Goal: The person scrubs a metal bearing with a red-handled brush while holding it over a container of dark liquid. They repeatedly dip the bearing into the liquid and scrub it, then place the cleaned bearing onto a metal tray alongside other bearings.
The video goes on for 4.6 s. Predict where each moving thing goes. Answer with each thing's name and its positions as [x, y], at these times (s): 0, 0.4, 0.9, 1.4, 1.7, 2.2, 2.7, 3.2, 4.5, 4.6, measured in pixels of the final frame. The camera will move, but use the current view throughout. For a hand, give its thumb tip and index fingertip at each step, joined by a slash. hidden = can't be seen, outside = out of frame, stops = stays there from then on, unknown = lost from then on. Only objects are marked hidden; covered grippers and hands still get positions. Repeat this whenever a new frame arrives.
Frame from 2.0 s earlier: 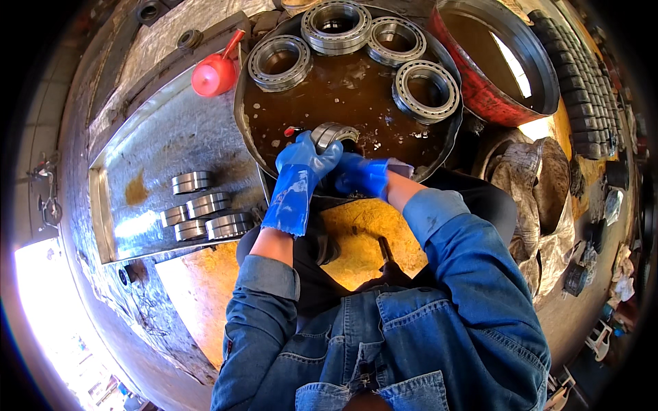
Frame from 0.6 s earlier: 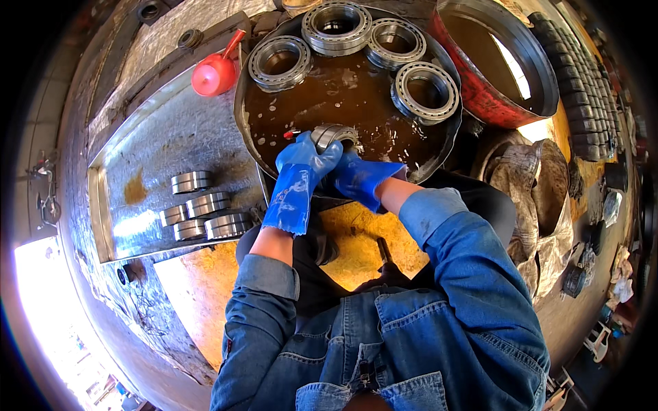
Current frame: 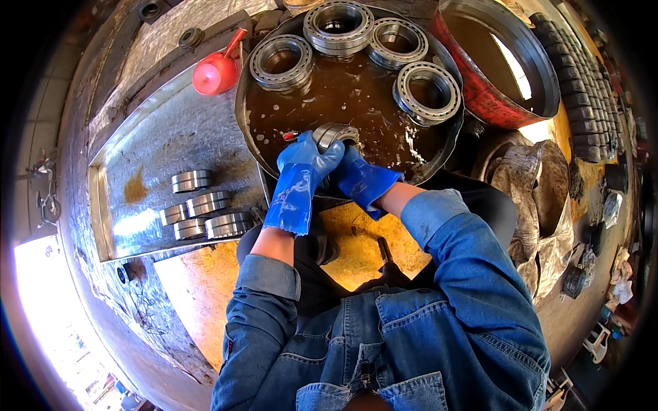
steel roller bearing: [335, 142] [337, 141] [343, 155] [317, 145] [321, 150] [328, 151] [330, 147] [335, 143] [328, 150] [332, 145]
left hand: [341, 146]/[312, 141] [344, 143]/[317, 138] [340, 130]/[319, 130] [326, 149]/[297, 143] [325, 145]/[313, 138] [335, 148]/[340, 136] [338, 168]/[299, 142] [321, 156]/[295, 132] [318, 160]/[292, 138] [320, 159]/[292, 138]
right hand: [327, 169]/[318, 157] [322, 165]/[315, 158] [371, 164]/[365, 155] [373, 174]/[370, 160] [368, 166]/[368, 159] [346, 149]/[345, 159] [359, 150]/[359, 151] [328, 147]/[339, 144] [330, 161]/[351, 138] [324, 149]/[341, 132]

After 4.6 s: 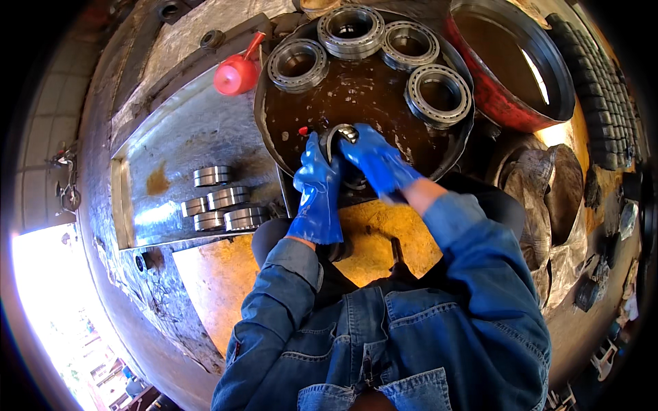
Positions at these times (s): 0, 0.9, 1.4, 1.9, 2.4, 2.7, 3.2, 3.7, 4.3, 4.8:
right hand: [335, 150]/[353, 134] [342, 158]/[358, 137] [340, 154]/[357, 134] [338, 154]/[346, 139] [338, 143]/[343, 136] [336, 146]/[347, 131] [334, 154]/[351, 131] [336, 155]/[353, 135] [336, 142]/[342, 123] [332, 144]/[341, 130]

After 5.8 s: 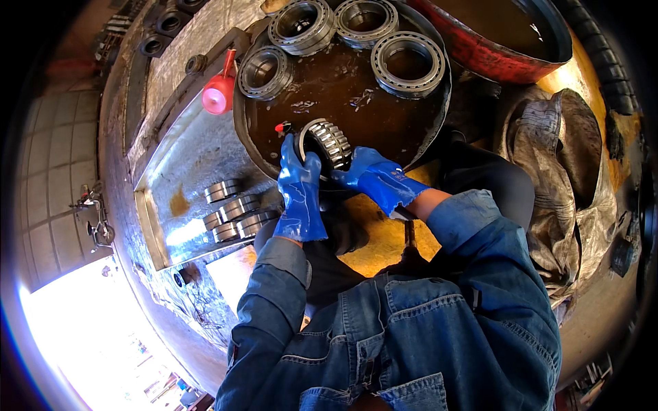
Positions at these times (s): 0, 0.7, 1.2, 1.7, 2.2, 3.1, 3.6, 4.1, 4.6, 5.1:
right hand: [334, 175]/[350, 166] [311, 140]/[318, 128] [329, 169]/[360, 147] [309, 142]/[322, 130] [326, 167]/[362, 141] [320, 163]/[334, 136] [326, 165]/[359, 141] [312, 146]/[323, 130] [326, 165]/[360, 143] [317, 143]/[318, 131]

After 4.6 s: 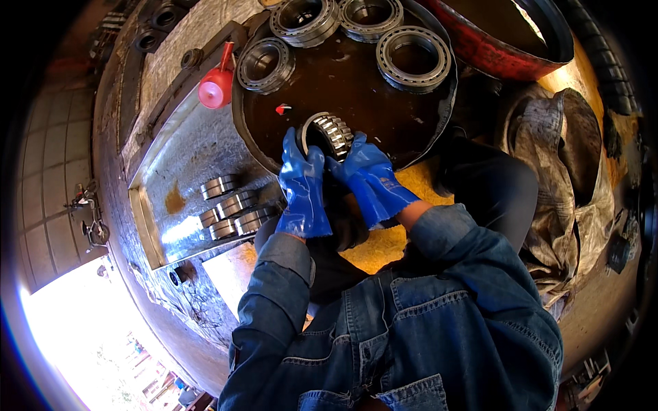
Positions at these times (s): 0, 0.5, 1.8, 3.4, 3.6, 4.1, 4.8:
red-handled brush: [284, 109] [284, 109] [284, 109] [284, 109] [284, 109] [284, 109] [264, 97]
left hand: [313, 149]/[291, 131] [313, 146]/[289, 130] [313, 148]/[290, 129] [296, 123]/[306, 121] [303, 122]/[314, 122] [346, 141]/[316, 124] [346, 144]/[322, 123]
right hand: [328, 160]/[362, 137] [317, 137]/[318, 125] [345, 169]/[360, 163] [323, 171]/[328, 163] [307, 152]/[315, 151] [340, 111]/[351, 107] [318, 82]/[332, 76]

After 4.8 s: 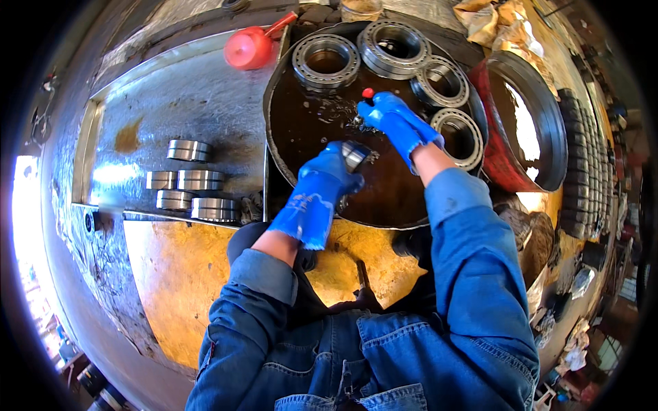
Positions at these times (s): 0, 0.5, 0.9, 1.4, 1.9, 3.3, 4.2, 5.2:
steel roller bearing: [353, 158] [337, 167] [334, 169] [340, 172] [337, 168] [338, 171] [331, 171] [322, 171]
red-handled brush: [365, 105] [394, 144] [388, 144] [406, 148] [365, 199] [406, 175] [390, 170] [352, 177]
left hand: [365, 180]/[345, 146] [336, 181]/[343, 149] [336, 177]/[334, 149] [327, 138]/[323, 144] [327, 130]/[327, 143] [359, 154]/[352, 146] [359, 152]/[338, 139] [345, 145]/[329, 140]
right hand: [363, 108]/[373, 109] [375, 139]/[371, 138] [375, 140]/[370, 152] [383, 148]/[376, 150] [350, 202]/[341, 195] [379, 180]/[362, 178] [369, 182]/[354, 178] [352, 181]/[351, 174]

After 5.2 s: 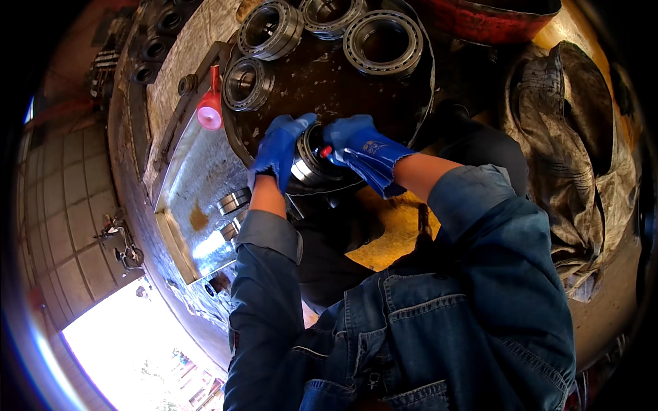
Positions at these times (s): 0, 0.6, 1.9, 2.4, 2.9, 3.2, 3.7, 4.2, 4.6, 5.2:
steel roller bearing: [313, 156] [316, 133] [315, 148] [318, 150] [312, 147] [307, 150] [316, 144] [308, 139] [308, 155] [304, 140]
red-handled brush: [325, 149] [346, 96] [327, 113] [334, 101] [334, 162] [340, 127] [343, 132] [350, 117] [340, 129] [352, 120]
left hand: [310, 126]/[304, 128] [318, 154]/[308, 128] [312, 168]/[303, 147] [289, 138]/[300, 135] [283, 136]/[297, 132] [297, 142]/[294, 135] [317, 134]/[311, 121] [326, 140]/[287, 142] [319, 121]/[300, 119] [324, 145]/[282, 137]
right hand: [331, 151]/[333, 143] [339, 99]/[351, 97] [315, 115]/[320, 121] [324, 110]/[327, 118] [336, 173]/[328, 170] [338, 145]/[345, 146] [344, 144]/[349, 141] [343, 137]/[348, 140] [342, 149]/[344, 150] [345, 144]/[343, 150]

